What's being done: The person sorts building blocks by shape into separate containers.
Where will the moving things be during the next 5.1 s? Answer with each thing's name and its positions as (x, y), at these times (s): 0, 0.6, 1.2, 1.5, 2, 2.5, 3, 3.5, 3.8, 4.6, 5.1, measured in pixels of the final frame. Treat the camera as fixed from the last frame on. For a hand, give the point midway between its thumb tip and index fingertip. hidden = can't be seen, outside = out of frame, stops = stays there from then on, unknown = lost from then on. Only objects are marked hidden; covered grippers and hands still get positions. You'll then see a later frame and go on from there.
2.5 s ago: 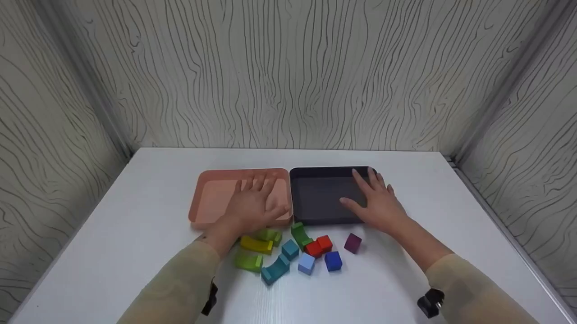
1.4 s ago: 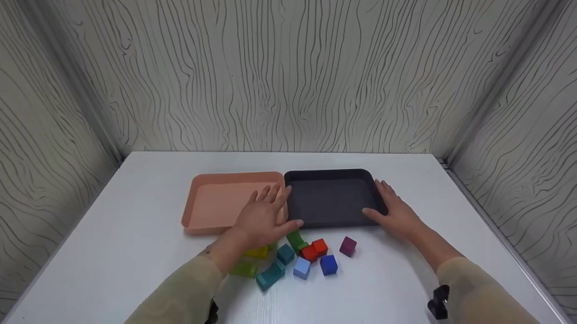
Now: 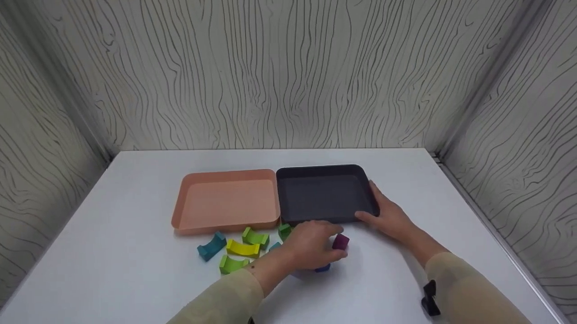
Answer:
purple cube block: (341, 242) (341, 242) (342, 244) (341, 243) (341, 244) (340, 234) (321, 206) (314, 180) (319, 169) (317, 175) (314, 178)
left hand: (352, 251) (351, 253) (351, 254) (350, 253) (350, 253) (348, 243) (331, 219) (324, 191) (329, 178) (325, 182) (321, 186)

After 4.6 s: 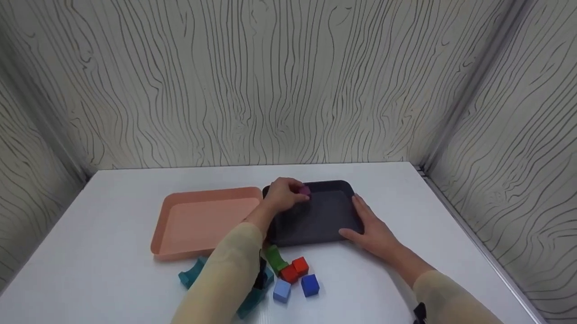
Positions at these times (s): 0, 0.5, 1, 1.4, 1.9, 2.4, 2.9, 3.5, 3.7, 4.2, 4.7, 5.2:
light blue cube block: (282, 291) (282, 291) (282, 291) (282, 291) (282, 291) (282, 291) (282, 291) (282, 291) (282, 291) (287, 294) (292, 297) (298, 304)
left hand: (313, 199) (308, 202) (307, 203) (304, 200) (300, 203) (291, 229) (316, 287) (297, 294) (298, 294) (305, 304) (307, 307) (312, 311)

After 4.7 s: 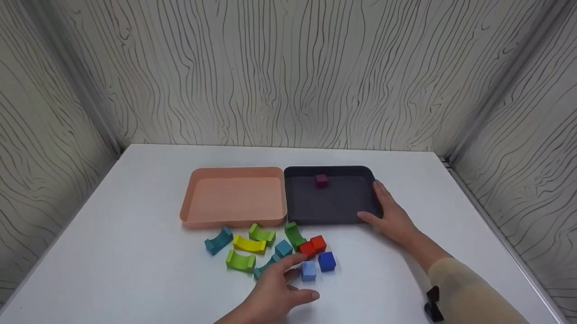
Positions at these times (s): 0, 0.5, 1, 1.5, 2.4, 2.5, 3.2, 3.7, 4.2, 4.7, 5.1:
light blue cube block: (308, 271) (314, 278) (314, 278) (314, 278) (312, 277) (313, 277) (313, 277) (315, 270) (315, 245) (324, 211) (339, 184)
left hand: (322, 281) (327, 285) (327, 285) (327, 285) (324, 285) (324, 284) (324, 283) (326, 277) (325, 251) (332, 218) (348, 191)

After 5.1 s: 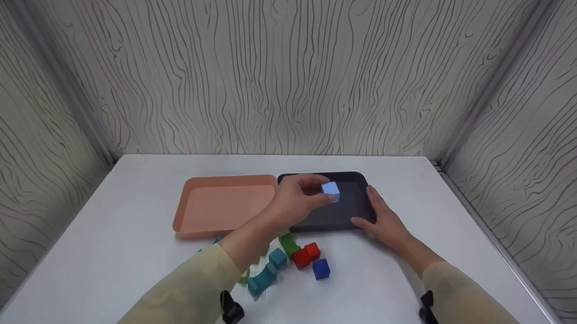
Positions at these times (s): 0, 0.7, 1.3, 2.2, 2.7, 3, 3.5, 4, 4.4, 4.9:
light blue cube block: (331, 191) (342, 172) (350, 172) (353, 183) (352, 188) (354, 190) (356, 194) stops
left hand: (340, 198) (351, 177) (358, 178) (361, 190) (358, 194) (360, 197) (363, 200) (360, 188) (354, 177) (351, 177)

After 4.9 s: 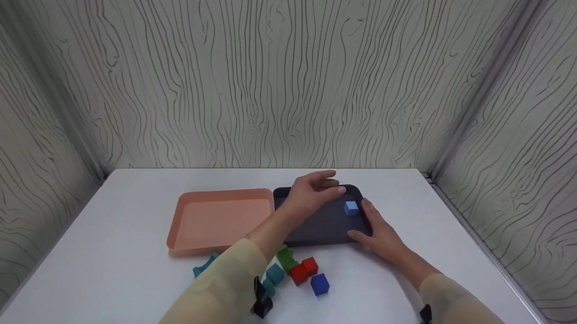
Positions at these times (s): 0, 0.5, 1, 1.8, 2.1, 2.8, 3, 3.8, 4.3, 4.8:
left hand: (347, 188) (331, 208) (327, 239) (318, 287) (314, 293) (311, 286) (311, 284) (316, 286) (316, 284) (323, 291)

